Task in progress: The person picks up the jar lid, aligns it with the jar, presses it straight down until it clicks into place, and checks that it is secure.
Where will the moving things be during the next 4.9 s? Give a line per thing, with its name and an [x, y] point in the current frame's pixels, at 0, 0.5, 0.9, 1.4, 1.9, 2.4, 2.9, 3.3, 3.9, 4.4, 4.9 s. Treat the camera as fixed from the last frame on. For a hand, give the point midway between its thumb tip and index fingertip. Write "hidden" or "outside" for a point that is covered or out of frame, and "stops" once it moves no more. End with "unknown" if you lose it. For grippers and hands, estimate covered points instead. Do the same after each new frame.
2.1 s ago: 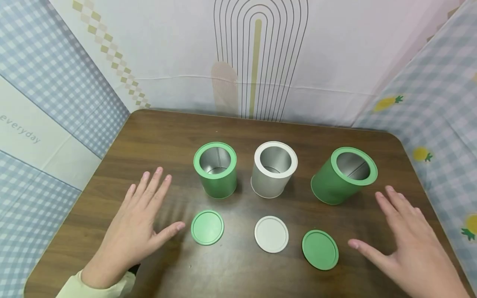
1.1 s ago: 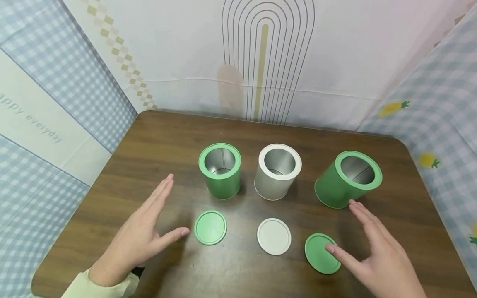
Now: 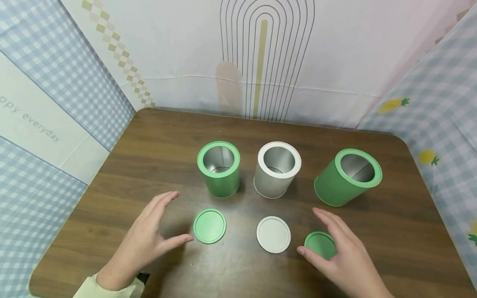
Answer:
left hand: [186, 213] [188, 214] [193, 217] [196, 220] [197, 222] [198, 225] [202, 228] [203, 230] [202, 232] stops
right hand: [307, 229] [289, 233] [271, 238] [262, 238] [256, 237] [253, 238] [250, 238] [250, 239] [246, 237] stops

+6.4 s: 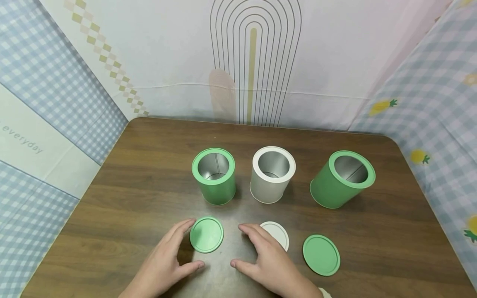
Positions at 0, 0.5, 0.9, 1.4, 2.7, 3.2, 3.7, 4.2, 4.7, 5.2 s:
left hand: [202, 241] [204, 238] [204, 237] [202, 237] [202, 236] [203, 236] [205, 236] [207, 239] [205, 236] [207, 233]
right hand: [237, 244] [234, 243] [232, 243] [230, 243] [225, 249] [224, 250] [226, 244] [225, 243] [225, 242] [226, 238]

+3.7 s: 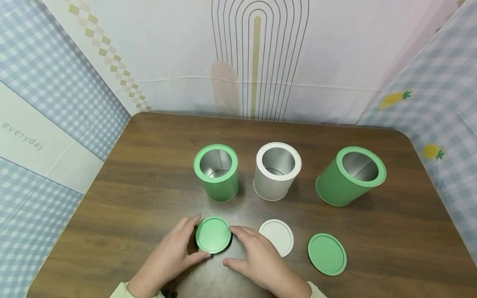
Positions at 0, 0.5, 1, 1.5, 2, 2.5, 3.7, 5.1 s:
green round lid: [213, 235] [213, 236] [212, 234] [214, 228] [213, 227] [217, 226] [217, 226] [219, 212]
left hand: [208, 235] [209, 237] [208, 235] [210, 231] [210, 231] [212, 232] [211, 232] [210, 218]
right hand: [229, 243] [228, 242] [228, 241] [229, 237] [227, 231] [229, 228] [228, 228] [229, 215]

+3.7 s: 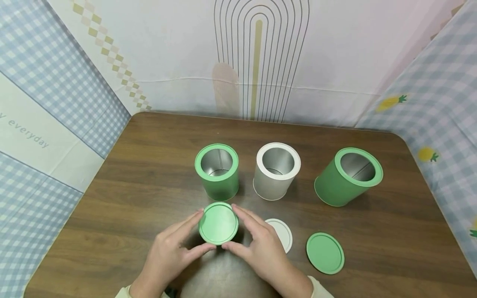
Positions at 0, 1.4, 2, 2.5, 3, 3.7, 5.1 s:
green round lid: [218, 223] [220, 209] [219, 205] [218, 201] [219, 197] [219, 190] [218, 186]
left hand: [212, 230] [211, 215] [210, 211] [210, 207] [210, 202] [211, 195] [211, 192]
right hand: [229, 226] [230, 213] [229, 208] [228, 205] [229, 200] [230, 193] [229, 190]

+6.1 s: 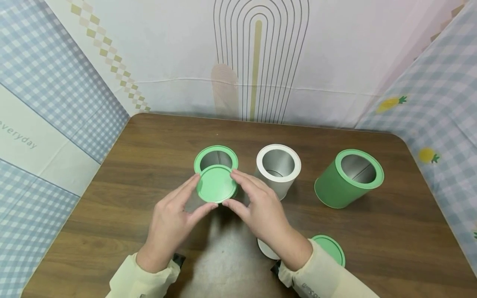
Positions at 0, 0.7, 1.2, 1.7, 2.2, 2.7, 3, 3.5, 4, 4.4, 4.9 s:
green round lid: [217, 184] [215, 181] [214, 178] [214, 176] [214, 173] [215, 170] [215, 169] [217, 165] stops
left hand: [209, 190] [208, 186] [207, 183] [208, 183] [207, 179] [208, 177] [209, 175] [211, 170] [211, 167] [210, 166] [207, 165]
right hand: [228, 189] [228, 184] [227, 181] [226, 179] [226, 176] [226, 174] [227, 172] unknown

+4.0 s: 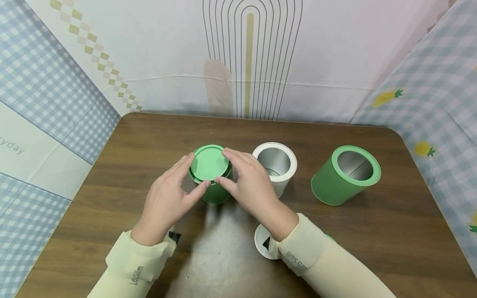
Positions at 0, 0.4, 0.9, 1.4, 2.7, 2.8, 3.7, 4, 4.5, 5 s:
left hand: [203, 168] [202, 166] [198, 165] [198, 165] [201, 164] [200, 164] [203, 165] [205, 167] [205, 173] [214, 188]
right hand: [220, 165] [221, 165] [221, 165] [222, 166] [216, 165] [216, 165] [220, 163] [223, 165] [228, 172] [230, 189]

